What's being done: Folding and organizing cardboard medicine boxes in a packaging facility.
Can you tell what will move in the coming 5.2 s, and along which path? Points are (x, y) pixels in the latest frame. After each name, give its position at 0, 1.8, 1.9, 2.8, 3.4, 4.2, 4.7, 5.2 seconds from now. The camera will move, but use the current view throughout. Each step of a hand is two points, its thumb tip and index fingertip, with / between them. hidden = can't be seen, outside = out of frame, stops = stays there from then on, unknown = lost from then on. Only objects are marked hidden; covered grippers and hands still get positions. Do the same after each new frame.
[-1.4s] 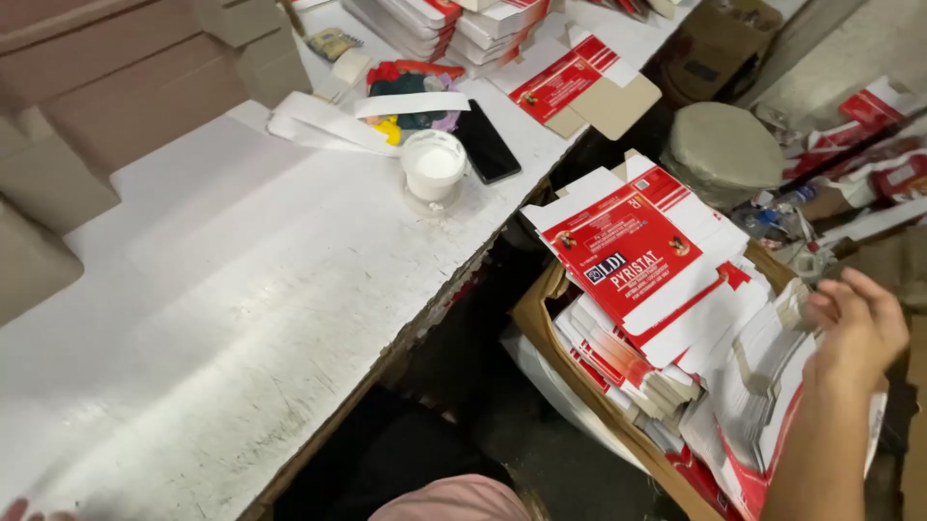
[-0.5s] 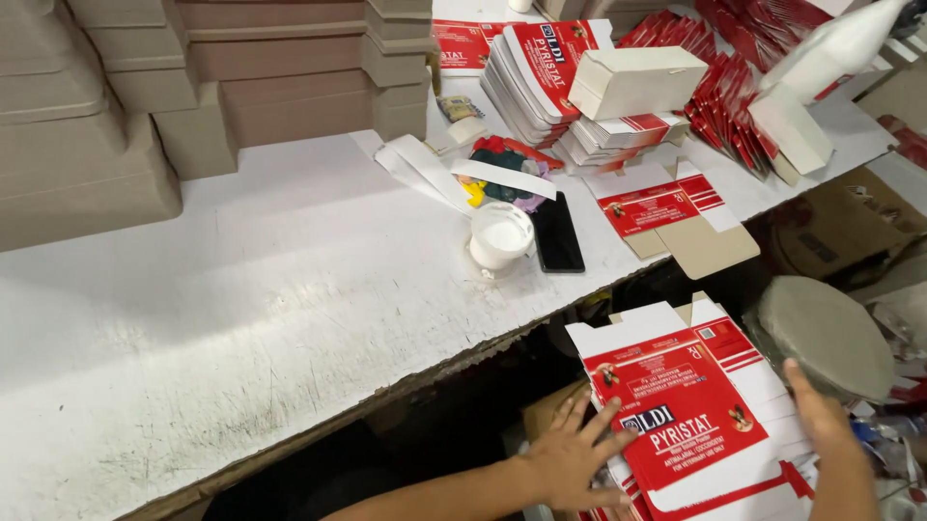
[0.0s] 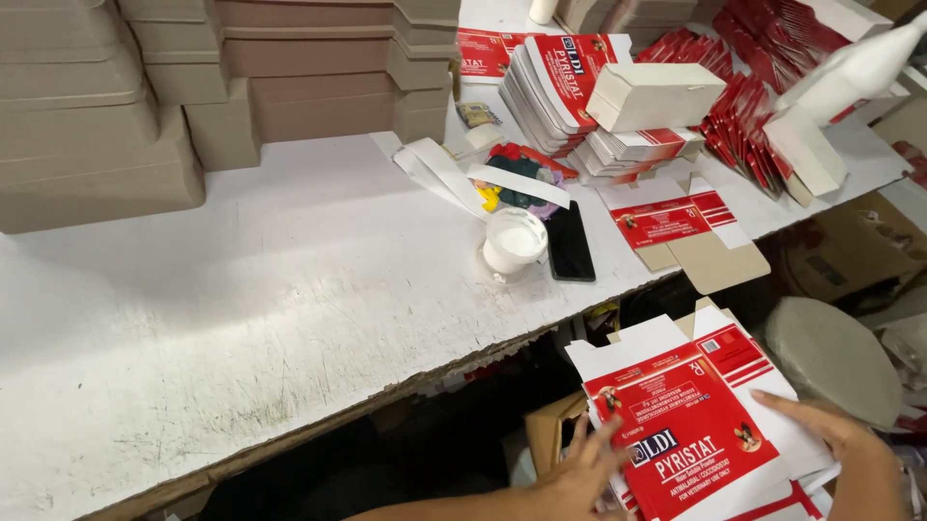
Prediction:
stack of flat red-and-white Pyristat cartons: (695, 427) (578, 306) (512, 264) (267, 291) (269, 277) (218, 297) (275, 336) (191, 416)
small bunch of flat Pyristat cartons: hidden hidden hidden hidden hidden hidden (289, 212) (367, 117)
left hand: outside/(625, 449) (523, 327)/(495, 262) (428, 292)/(390, 231) (146, 342)/(45, 269) (137, 336)/(29, 256) (98, 302)/(87, 268) (126, 396)/(95, 375) (8, 455)/(32, 441)

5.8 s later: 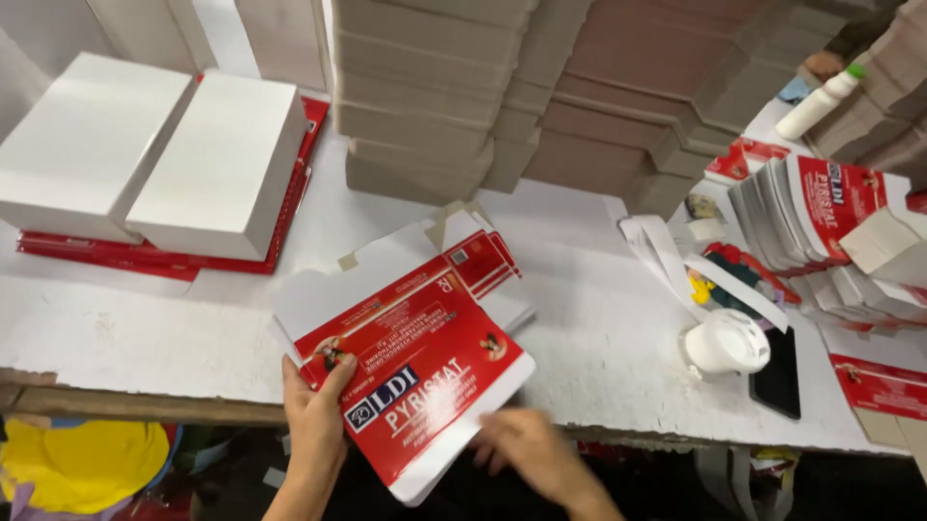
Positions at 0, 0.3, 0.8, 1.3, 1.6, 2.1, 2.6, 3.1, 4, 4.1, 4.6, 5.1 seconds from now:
stack of flat red-and-white Pyristat cartons: (413, 362) (474, 331) (494, 285) (482, 281) (483, 272) (538, 298) (579, 261) stops
red-and-white Pyristat carton: hidden hidden hidden hidden hidden hidden hidden (587, 242) (430, 459) (447, 465) (442, 468) (455, 428)
left hand: (349, 352)/(323, 330) (375, 341)/(365, 289) (377, 300)/(361, 255) (377, 331)/(363, 299) (386, 313)/(375, 291) (470, 289)/(466, 289) (527, 240)/(517, 245) (509, 214)/(483, 193) (331, 385)/(351, 339) (354, 385)/(351, 360) (355, 363)/(373, 366) (406, 357)/(401, 328)
right hand: (489, 405)/(475, 420) (625, 298)/(642, 258) (595, 345)/(601, 306) (585, 331)/(596, 314) (589, 317)/(595, 290) (630, 317)/(641, 301) (652, 283)/(690, 271) (691, 258)/(761, 235) (579, 411)/(610, 361) (593, 414)/(615, 371) (570, 420)/(574, 390) (667, 369)/(708, 336)

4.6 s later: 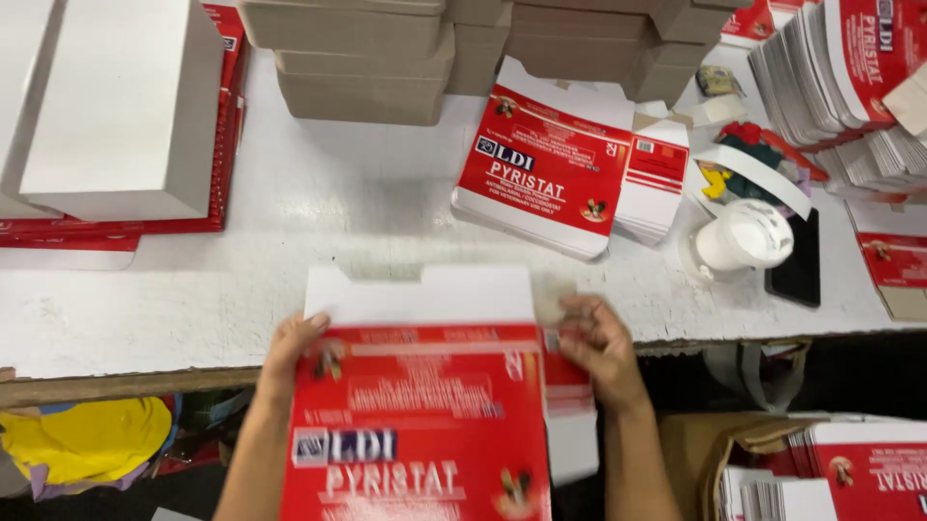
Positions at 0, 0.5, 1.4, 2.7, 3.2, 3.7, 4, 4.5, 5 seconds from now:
red-and-white Pyristat carton: (432, 412) (440, 371) (443, 375) (431, 382) (461, 391) (437, 395) (424, 376) stops
left hand: (319, 322)/(342, 320) (375, 307)/(364, 275) (414, 345)/(369, 287) (408, 339)/(354, 291) (387, 308)/(383, 263) (362, 304)/(362, 306) (422, 342)/(370, 277) (427, 356)/(372, 285) (421, 347)/(363, 282)
right hand: (561, 345)/(564, 311) (662, 278)/(709, 235) (758, 263)/(768, 243) (450, 302)/(432, 273) (578, 287)/(615, 235) (510, 288)/(524, 237) (454, 283)/(462, 232) (440, 302)/(460, 227) (569, 303)/(603, 263)

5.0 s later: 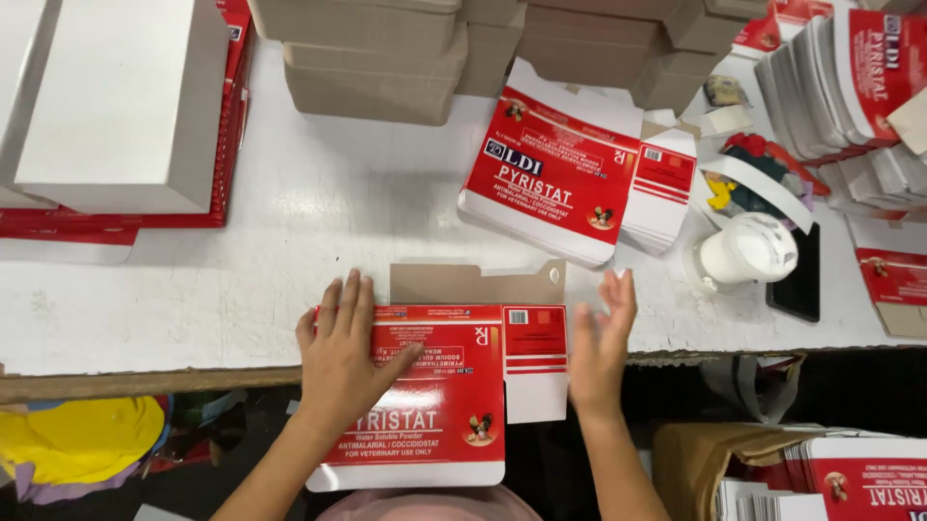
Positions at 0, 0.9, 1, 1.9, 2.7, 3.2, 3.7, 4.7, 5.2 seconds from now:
red-and-white Pyristat carton: (427, 384) (421, 381) (419, 385) (419, 368) (366, 363) (333, 360) stops
red-and-white Pyristat carton: hidden hidden hidden (569, 160) (438, 347) (478, 381) (435, 359) (440, 360) (432, 371)
left hand: (421, 348)/(365, 280) (426, 317)/(404, 277) (434, 319)/(409, 287) (458, 347)/(451, 298) (335, 296)/(355, 288) (398, 285)/(396, 281) (382, 309)/(354, 259) (406, 346)/(357, 278) (411, 351)/(359, 284)
right hand: (573, 310)/(608, 272) (543, 295)/(550, 260) (556, 293)/(558, 259) (564, 235)/(586, 163) (592, 304)/(634, 246) (609, 308)/(575, 269) (556, 312)/(593, 261) (725, 278)/(755, 259) (606, 307)/(594, 283)

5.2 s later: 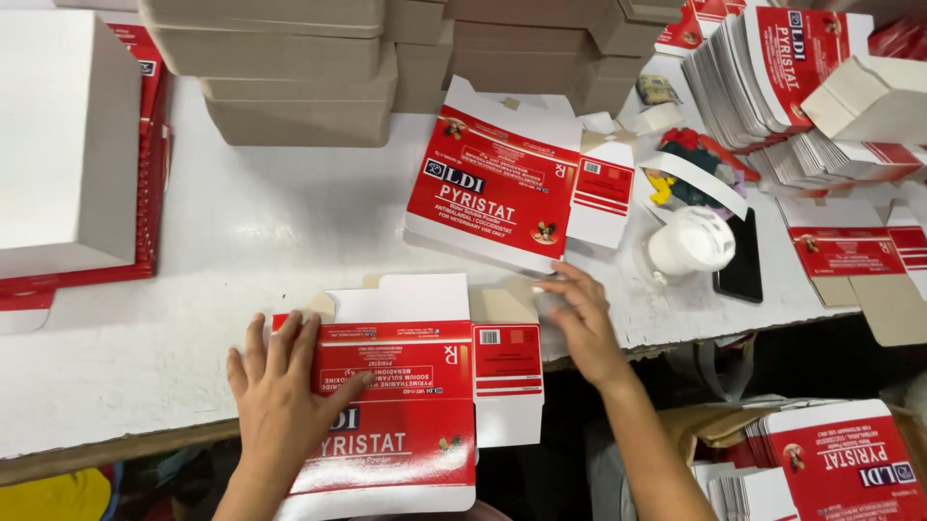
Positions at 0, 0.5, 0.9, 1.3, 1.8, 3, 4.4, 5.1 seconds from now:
red-and-white Pyristat carton: (394, 398) (362, 398) (339, 415) (314, 417) (298, 485) (334, 411) (340, 402) (346, 419)
left hand: (370, 381)/(309, 320) (373, 372)/(303, 318) (369, 372)/(298, 318) (290, 343)/(297, 307) (275, 330)/(276, 333) (303, 308)/(287, 292) (353, 305)/(305, 274) (398, 359)/(406, 323)
right hand: (557, 311)/(544, 289) (451, 320)/(430, 297) (371, 330)/(349, 314) (482, 302)/(528, 238) (453, 303)/(463, 258) (437, 284)/(441, 248) (475, 274)/(477, 238) (586, 185)/(654, 158)

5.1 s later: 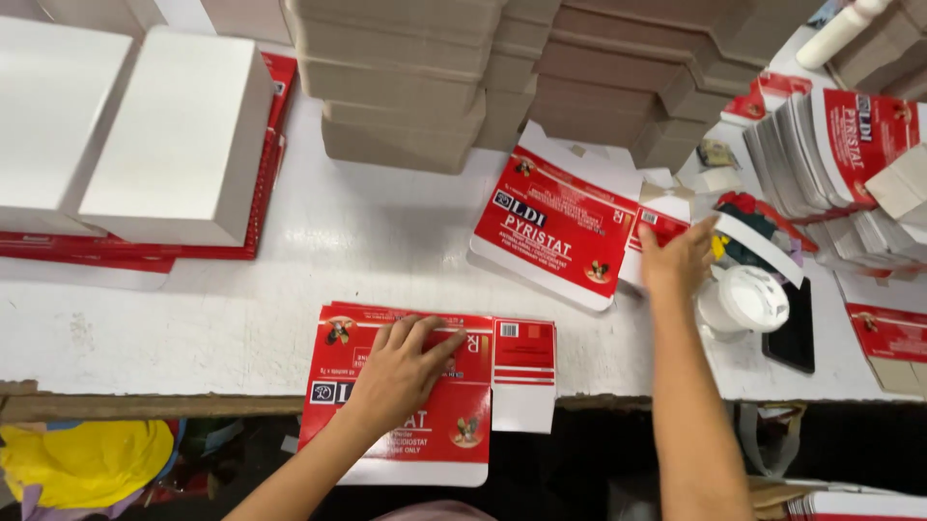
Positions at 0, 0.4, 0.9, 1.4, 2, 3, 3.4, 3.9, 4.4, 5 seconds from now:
red-and-white Pyristat carton: (417, 394) (402, 398) (343, 390) (278, 380) (278, 380) (278, 380) (278, 380) (278, 380) hidden hidden
red-and-white Pyristat carton: (572, 217) (613, 201) (396, 366) (486, 393) (419, 391) (427, 394) (416, 389) (458, 412) (403, 387) (424, 400)
left hand: (448, 362)/(460, 329) (442, 354)/(447, 318) (300, 300)/(359, 289) (409, 302)/(407, 318) (377, 344)/(344, 300) (395, 368)/(338, 316) (385, 358)/(329, 320) (382, 323)/(386, 300) (389, 337)/(338, 287) (410, 360)/(341, 288)
right hand: (644, 225)/(716, 207) (740, 226)/(849, 200) (542, 320)/(592, 263) (605, 316)/(558, 298) (533, 331)/(564, 281) (377, 350)/(359, 306) (456, 325)/(468, 277) (555, 311)/(600, 257) (452, 293)/(440, 243) (576, 317)/(598, 281)

